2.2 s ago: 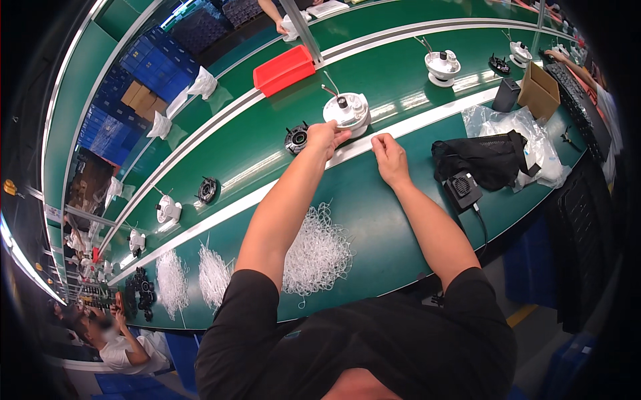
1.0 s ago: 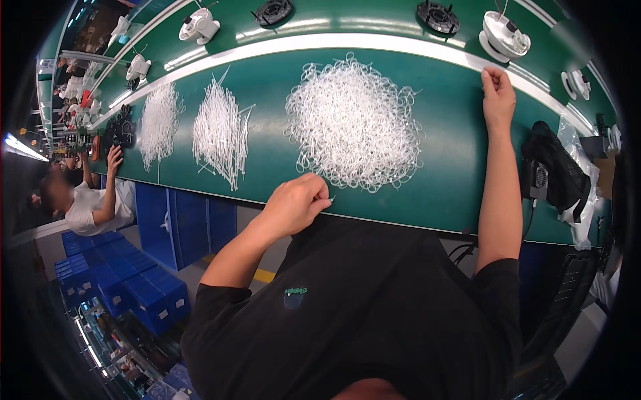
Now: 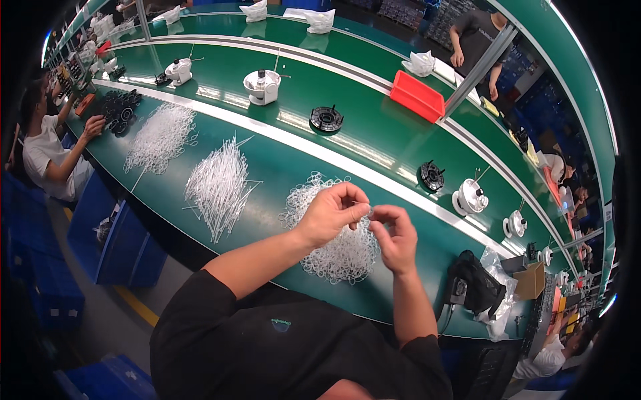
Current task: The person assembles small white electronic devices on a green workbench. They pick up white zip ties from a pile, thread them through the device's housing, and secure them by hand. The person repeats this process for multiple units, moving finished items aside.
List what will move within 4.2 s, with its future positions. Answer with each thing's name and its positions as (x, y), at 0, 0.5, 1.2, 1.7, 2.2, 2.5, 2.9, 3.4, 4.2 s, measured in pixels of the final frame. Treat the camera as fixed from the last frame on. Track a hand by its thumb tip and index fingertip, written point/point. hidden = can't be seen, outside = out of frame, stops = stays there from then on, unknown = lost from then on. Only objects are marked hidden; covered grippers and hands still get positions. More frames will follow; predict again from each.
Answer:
white round device housing: (262, 86) (262, 86) (262, 86) (313, 94) (451, 214) (450, 238) (451, 246) (463, 250) (459, 248)
small white tie loop: (371, 211) (368, 219) hidden hidden hidden hidden hidden (425, 194) (419, 211)
left hand: (366, 207)/(365, 203) (365, 229)/(365, 227) (261, 84)/(257, 91) (284, 93)/(282, 93) (389, 190)/(388, 179) (396, 215)/(395, 205) (398, 208)/(395, 202) (421, 199)/(424, 189) (412, 212)/(413, 209)
right hand: (371, 224)/(377, 211) (373, 220)/(373, 215) (413, 229)/(413, 225) (410, 235)/(412, 226) (433, 205)/(435, 196) (435, 214)/(432, 212) (435, 213)/(428, 209) (428, 218)/(425, 210) (437, 215)/(433, 209)

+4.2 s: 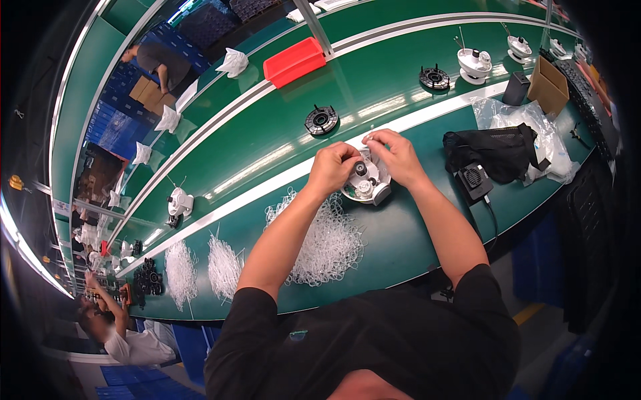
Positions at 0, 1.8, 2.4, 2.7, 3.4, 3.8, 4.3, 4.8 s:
white round device housing: (367, 178) (288, 123) (298, 117) stops
white round device housing: (180, 203) (180, 203) (180, 203) (180, 203) (180, 203) (180, 203) (232, 160) (352, 154)
small white tie loop: hidden hidden hidden (341, 197) (324, 190) hidden hidden hidden
left hand: (357, 160)/(355, 157) (282, 130)/(289, 133) (337, 200)/(332, 191) (338, 201)/(333, 196) (317, 185)/(311, 186) (215, 181)/(222, 183) (224, 173)/(226, 171) (337, 169)/(341, 167)
right hand: (372, 143)/(367, 141) (382, 141)/(383, 138) (382, 145)/(383, 143) (382, 145)/(383, 143) (380, 147)/(383, 144) (384, 146)/(385, 143) (379, 146)/(380, 142) (371, 144)/(370, 131)

